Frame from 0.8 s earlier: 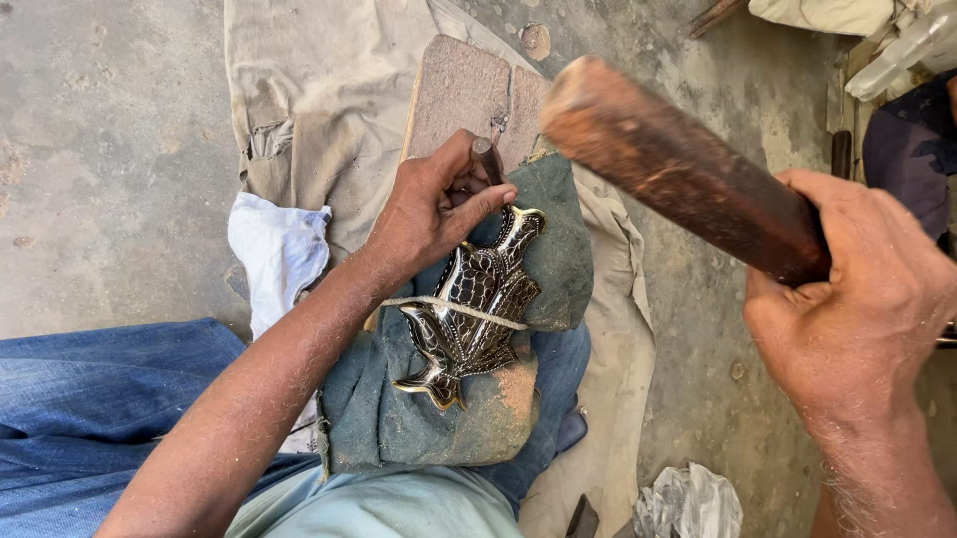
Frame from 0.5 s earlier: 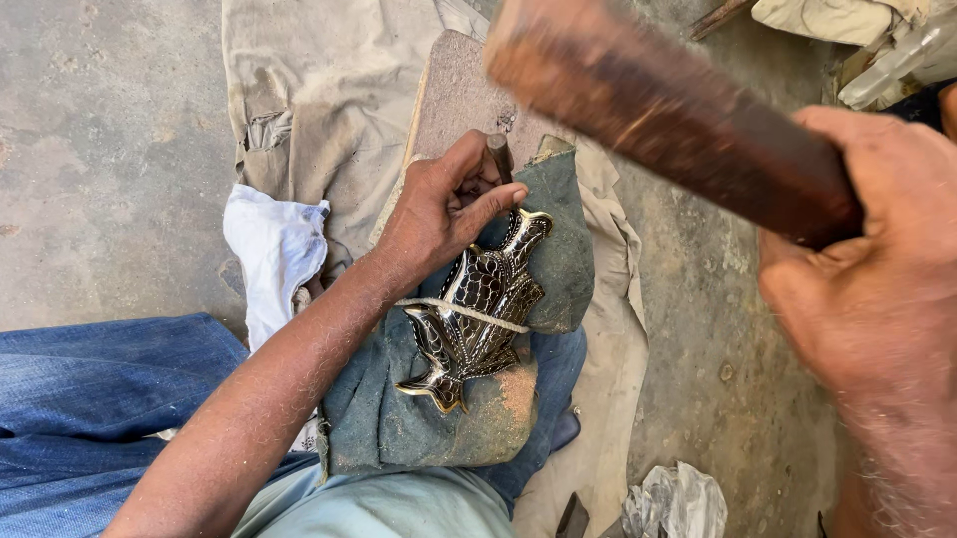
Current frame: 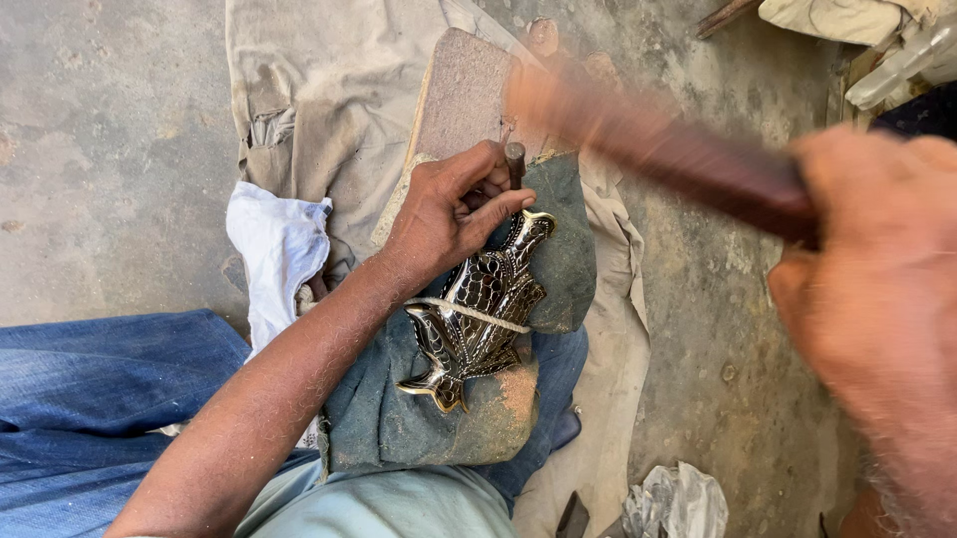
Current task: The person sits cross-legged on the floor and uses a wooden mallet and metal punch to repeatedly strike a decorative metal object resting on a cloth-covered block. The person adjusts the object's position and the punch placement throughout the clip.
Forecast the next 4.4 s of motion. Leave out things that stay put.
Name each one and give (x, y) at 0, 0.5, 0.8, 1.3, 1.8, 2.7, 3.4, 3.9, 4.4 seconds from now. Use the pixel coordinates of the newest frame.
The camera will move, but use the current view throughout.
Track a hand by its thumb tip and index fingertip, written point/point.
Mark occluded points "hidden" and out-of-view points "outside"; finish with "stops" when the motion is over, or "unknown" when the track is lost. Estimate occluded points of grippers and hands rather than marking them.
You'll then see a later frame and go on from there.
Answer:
dark wooden mallet stick: (691, 161) (613, 323) (540, 367) (535, 373) (533, 372) (528, 372) (526, 374) (589, 391) (555, 360)
dark metal punch: (516, 170) (406, 291) (371, 362) (357, 354) (346, 351) (463, 333) (494, 312) (542, 332) (537, 337)
left hand: (528, 204)/(501, 188) (430, 319)/(411, 303) (399, 380)/(384, 360) (384, 364)/(371, 347) (370, 363)/(365, 348) (429, 344)/(465, 311) (491, 335)/(516, 304) (519, 343)/(555, 312) (509, 341)/(548, 319)
right hand: (791, 254)/(786, 173) (558, 362)/(574, 332) (505, 389)/(514, 364) (497, 393)/(507, 366) (499, 386)/(506, 366) (498, 389)/(502, 368) (494, 398)/(501, 373) (528, 425)/(549, 408) (543, 402)/(559, 387)

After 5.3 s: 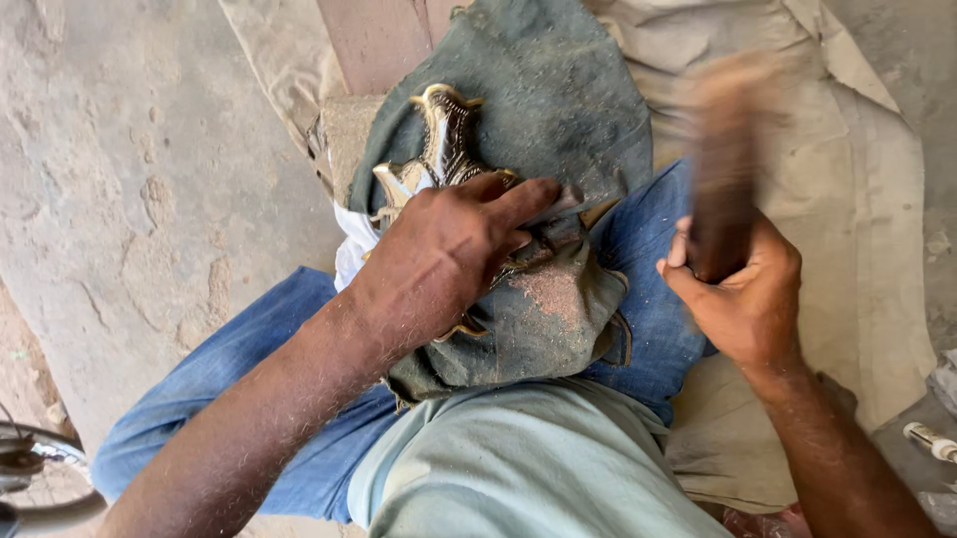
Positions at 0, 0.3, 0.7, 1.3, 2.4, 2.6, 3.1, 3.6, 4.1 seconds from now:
dark wooden mallet stick: (724, 194) (678, 207) (669, 218) (663, 215) (778, 157) (753, 161) (664, 201) (730, 180) (670, 205)
dark metal punch: (547, 211) (550, 210) (541, 213) (530, 213) (518, 218) (515, 218) (512, 220) (504, 225) (503, 234)
left hand: (530, 232)/(556, 180) (529, 237)/(552, 183) (526, 244)/(550, 190) (520, 241)/(537, 186) (505, 253)/(517, 198) (503, 252)/(512, 206) (498, 256)/(509, 206) (493, 256)/(506, 204) (489, 262)/(501, 215)
right hand: (676, 253)/(698, 226) (687, 262)/(693, 244) (700, 256)/(695, 215) (708, 249)/(701, 210) (682, 231)/(700, 220) (676, 240)/(698, 214) (697, 234)/(703, 201) (682, 238)/(697, 212) (710, 234)/(718, 200)

